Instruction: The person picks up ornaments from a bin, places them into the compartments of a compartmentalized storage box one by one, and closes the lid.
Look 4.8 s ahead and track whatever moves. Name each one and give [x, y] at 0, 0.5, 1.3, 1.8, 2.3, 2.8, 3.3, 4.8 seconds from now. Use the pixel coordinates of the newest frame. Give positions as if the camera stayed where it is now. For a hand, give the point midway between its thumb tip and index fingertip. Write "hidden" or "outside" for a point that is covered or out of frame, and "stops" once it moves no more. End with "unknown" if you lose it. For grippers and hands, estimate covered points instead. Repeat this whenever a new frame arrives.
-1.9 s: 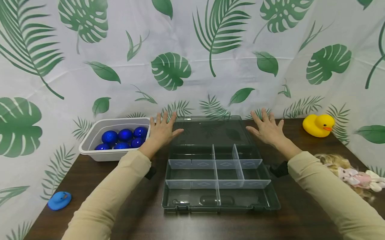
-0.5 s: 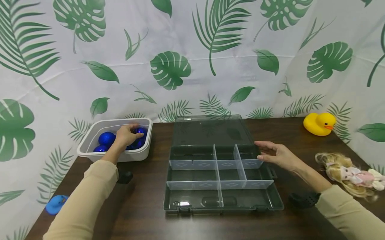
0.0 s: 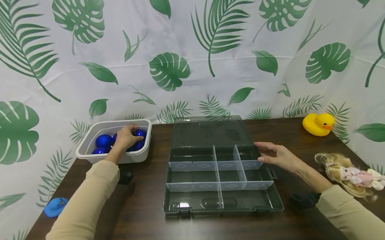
shiny blue ball ornament: [140, 135] [139, 119] [233, 140] [248, 148] [248, 151] [247, 155] stops
shiny blue ball ornament: [138, 145] [138, 145] [138, 145] [138, 145] [138, 145] [138, 145] [138, 145] [137, 135]
left hand: [142, 133] [142, 117] [234, 136] [251, 146] [251, 149] [233, 141] [144, 132] [139, 129]

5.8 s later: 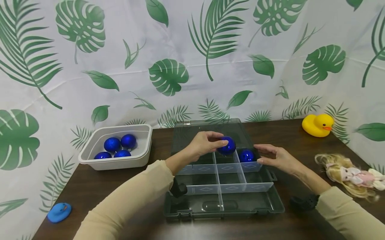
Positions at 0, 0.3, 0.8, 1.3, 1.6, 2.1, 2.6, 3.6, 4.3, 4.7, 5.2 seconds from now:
shiny blue ball ornament: [226, 145] [225, 153] [225, 154] [224, 158] stops
matte blue ball ornament: [128, 141] [128, 141] [128, 141] [128, 141] [128, 141] [129, 140] [135, 141] [138, 141] [139, 125] [178, 139] [188, 154]
left hand: [226, 140] [227, 148] [228, 150] [193, 132] [143, 126] [129, 133] [134, 137] [139, 138] [141, 124] [181, 137] [192, 153]

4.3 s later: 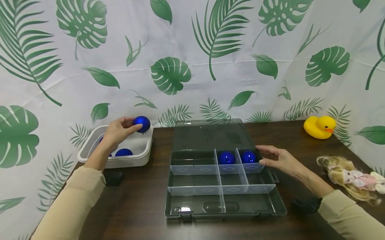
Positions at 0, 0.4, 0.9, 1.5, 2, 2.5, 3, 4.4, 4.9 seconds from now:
matte blue ball ornament: [141, 125] [184, 140] [194, 156] [195, 160] stops
glittery blue ball ornament: [124, 153] [124, 153] [124, 153] [124, 153] [124, 153] [125, 153] [125, 150] [246, 159] [257, 171]
left hand: [142, 123] [183, 137] [194, 153] [176, 145] [128, 143] [128, 151] [129, 146] [248, 154] [260, 167]

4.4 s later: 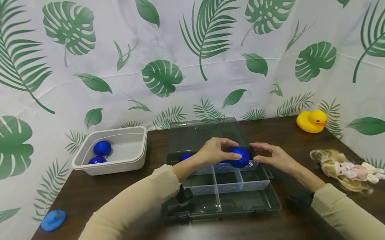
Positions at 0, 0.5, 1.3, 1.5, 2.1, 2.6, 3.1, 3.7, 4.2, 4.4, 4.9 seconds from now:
glittery blue ball ornament: [239, 157] [251, 169] [250, 174] stops
glittery blue ball ornament: [102, 149] [102, 149] [102, 149] [102, 149] [102, 149] [103, 147] [110, 146] [113, 148] [118, 135] [136, 128] [196, 143]
left hand: [241, 152] [253, 164] [227, 155] [193, 142] [112, 133] [105, 138] [110, 142] [114, 143] [119, 131] [136, 125] [195, 139]

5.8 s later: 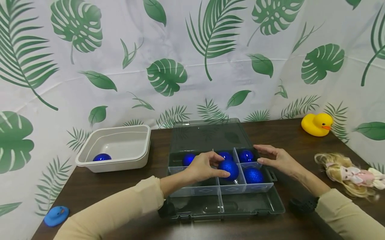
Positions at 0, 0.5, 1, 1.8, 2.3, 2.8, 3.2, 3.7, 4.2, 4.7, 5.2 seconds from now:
shiny blue ball ornament: [102, 158] [102, 158] [102, 158] [102, 158] [104, 158] [107, 157] [112, 146] [156, 146] [186, 175] [188, 180] [201, 178]
left hand: [228, 168] [229, 172] [179, 146] [109, 143] [111, 150] [114, 154] [118, 139] [159, 139] [190, 169] [192, 176] [180, 151]

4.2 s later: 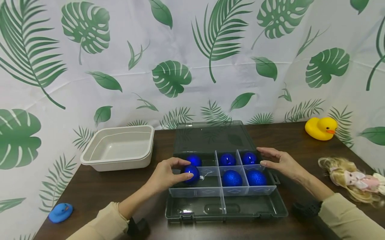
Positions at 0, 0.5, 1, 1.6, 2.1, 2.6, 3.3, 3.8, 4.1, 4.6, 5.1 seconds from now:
shiny blue ball ornament: [191, 175] [193, 179] [206, 177] stops
translucent gray compartment box with hinged lid: [220, 174] [220, 174] [220, 174] [220, 174] [220, 175] [220, 173] [220, 165] [222, 172] [222, 169] [220, 150] [219, 149]
left hand: [193, 169] [195, 176] [184, 152] [177, 130] [178, 134] [174, 127] [172, 127] [169, 159] [174, 161] [180, 148] [181, 149]
right hand: [261, 154] [261, 155] [262, 151] [258, 133] [254, 134] [257, 127] [265, 127] [277, 151] [272, 155] [261, 140] [259, 141]

